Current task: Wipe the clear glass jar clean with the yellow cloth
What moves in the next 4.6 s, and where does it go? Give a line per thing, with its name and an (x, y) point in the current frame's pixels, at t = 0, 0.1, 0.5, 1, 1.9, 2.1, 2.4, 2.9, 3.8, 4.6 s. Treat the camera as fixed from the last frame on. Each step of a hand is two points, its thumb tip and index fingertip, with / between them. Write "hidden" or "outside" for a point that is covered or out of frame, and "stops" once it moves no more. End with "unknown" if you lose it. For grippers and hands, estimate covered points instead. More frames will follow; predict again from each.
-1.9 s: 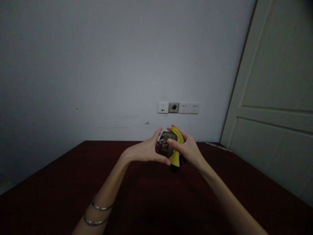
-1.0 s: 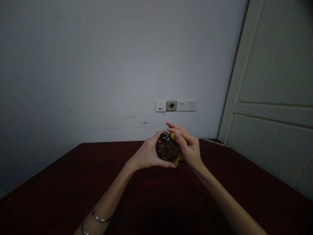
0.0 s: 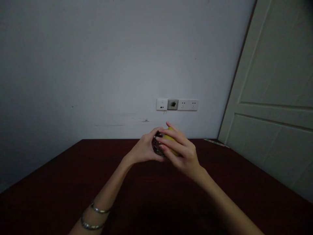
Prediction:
clear faceted glass jar: (159, 144) (160, 144) (161, 146) (161, 144) (161, 141) (162, 141) (159, 142) (157, 138) stops
yellow cloth: (171, 141) (171, 141) (175, 146) (175, 145) (173, 142) (174, 151) (167, 139) (167, 139) (171, 140) (168, 137)
left hand: (168, 160)/(167, 131) (168, 160)/(167, 131) (169, 164)/(169, 131) (170, 163)/(168, 130) (171, 158)/(168, 133) (171, 159)/(167, 132) (167, 156)/(166, 132) (165, 153)/(163, 129) (169, 156)/(166, 131) (171, 150)/(166, 133)
right hand: (164, 146)/(158, 138) (164, 146)/(158, 138) (166, 141)/(160, 133) (169, 142)/(163, 134) (170, 141)/(166, 133) (171, 137)/(165, 131) (163, 146)/(157, 138) (162, 147)/(155, 138) (166, 149)/(161, 139) (165, 144)/(158, 137)

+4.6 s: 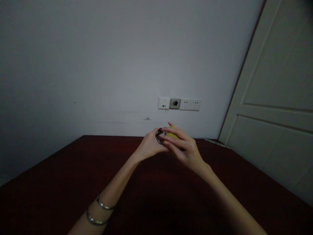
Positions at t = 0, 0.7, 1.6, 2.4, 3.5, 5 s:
clear faceted glass jar: (161, 136) (167, 139) (165, 138) (166, 138) (166, 140) (166, 142)
yellow cloth: (172, 136) (180, 149) (177, 143) (176, 145) (177, 148) (177, 150)
left hand: (173, 148)/(169, 132) (176, 154)/(173, 134) (172, 142)/(172, 140) (170, 156)/(167, 127) (172, 155)/(170, 127) (173, 158)/(170, 131)
right hand: (168, 142)/(162, 135) (177, 135)/(171, 129) (164, 154)/(170, 123) (167, 141)/(170, 123) (175, 136)/(169, 132) (174, 135)/(167, 130)

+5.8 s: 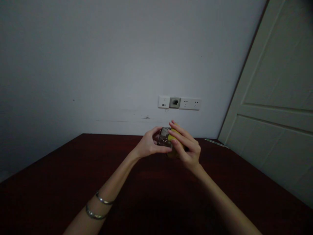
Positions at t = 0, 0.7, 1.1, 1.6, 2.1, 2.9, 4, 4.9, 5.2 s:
yellow cloth: (173, 140) (173, 145) (175, 151) (178, 147) (176, 140) (174, 140) (178, 151) (175, 148) (172, 137)
left hand: (172, 151)/(168, 133) (170, 150)/(167, 132) (172, 152)/(168, 132) (174, 155)/(171, 132) (173, 143)/(171, 136) (171, 158)/(168, 129) (173, 160)/(172, 130) (173, 153)/(168, 130) (173, 152)/(169, 133)
right hand: (173, 140)/(169, 131) (169, 139)/(162, 133) (170, 137)/(163, 131) (179, 129)/(171, 127) (164, 149)/(171, 120) (167, 138)/(169, 123) (174, 131)/(167, 129) (171, 134)/(165, 130) (169, 141)/(163, 135)

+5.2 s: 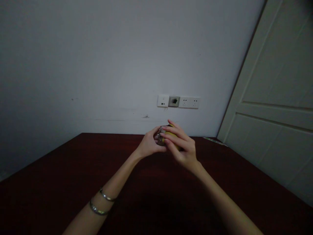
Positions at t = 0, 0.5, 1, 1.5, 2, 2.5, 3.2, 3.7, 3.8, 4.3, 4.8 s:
yellow cloth: (171, 136) (171, 135) (171, 133) (173, 146) (175, 145) (173, 141) (175, 142) (172, 144) (176, 144) (173, 144) (173, 145)
left hand: (172, 150)/(168, 131) (172, 145)/(169, 131) (171, 147)/(168, 131) (173, 147)/(169, 131) (172, 150)/(171, 133) (170, 145)/(170, 142) (168, 156)/(166, 124) (171, 151)/(167, 125) (172, 153)/(169, 125) (170, 149)/(169, 123) (164, 146)/(171, 126)
right hand: (168, 140)/(162, 134) (168, 139)/(163, 135) (168, 137)/(162, 132) (171, 133)/(167, 129) (175, 130)/(169, 125) (161, 152)/(170, 120) (165, 139)/(169, 123) (173, 134)/(168, 124) (176, 129)/(169, 123) (172, 133)/(166, 127) (169, 135)/(163, 129)

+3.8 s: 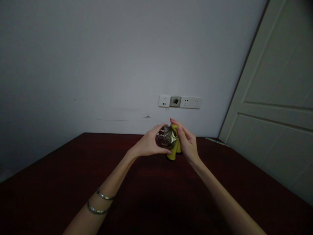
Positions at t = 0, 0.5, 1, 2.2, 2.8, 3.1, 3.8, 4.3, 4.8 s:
clear faceted glass jar: (166, 137) (164, 136) (164, 138) (166, 138) (165, 135) (161, 133) (165, 137) (165, 134) (166, 137)
yellow cloth: (177, 144) (173, 144) (173, 146) (177, 145) (174, 145) (168, 136) (174, 147) (175, 139) (176, 140)
left hand: (172, 153)/(169, 125) (170, 150)/(169, 124) (165, 146)/(171, 126) (173, 153)/(169, 133) (173, 147)/(170, 130) (168, 144)/(166, 132) (174, 152)/(169, 133) (169, 140)/(169, 134) (166, 157)/(171, 136)
right hand: (177, 130)/(170, 124) (173, 133)/(166, 127) (169, 135)/(163, 129) (175, 129)/(170, 125) (174, 132)/(169, 127) (165, 143)/(158, 137) (175, 133)/(169, 128) (161, 150)/(172, 120) (164, 146)/(171, 120)

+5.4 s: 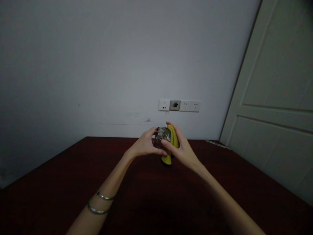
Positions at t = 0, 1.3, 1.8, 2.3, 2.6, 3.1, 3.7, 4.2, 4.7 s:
yellow cloth: (172, 142) (174, 152) (172, 147) (170, 148) (170, 149) (173, 150) (174, 147) (171, 143) (175, 143)
left hand: (168, 156)/(166, 132) (173, 160)/(170, 132) (170, 153)/(166, 132) (168, 152)/(167, 136) (169, 151)/(168, 137) (172, 152)/(169, 136) (170, 152)/(169, 138) (167, 144)/(167, 145) (169, 156)/(168, 128)
right hand: (162, 141)/(167, 123) (174, 134)/(167, 131) (169, 138)/(162, 132) (169, 139)/(164, 131) (169, 140)/(162, 133) (171, 136)/(164, 131) (172, 134)/(166, 128) (160, 153)/(166, 125) (163, 141)/(169, 124)

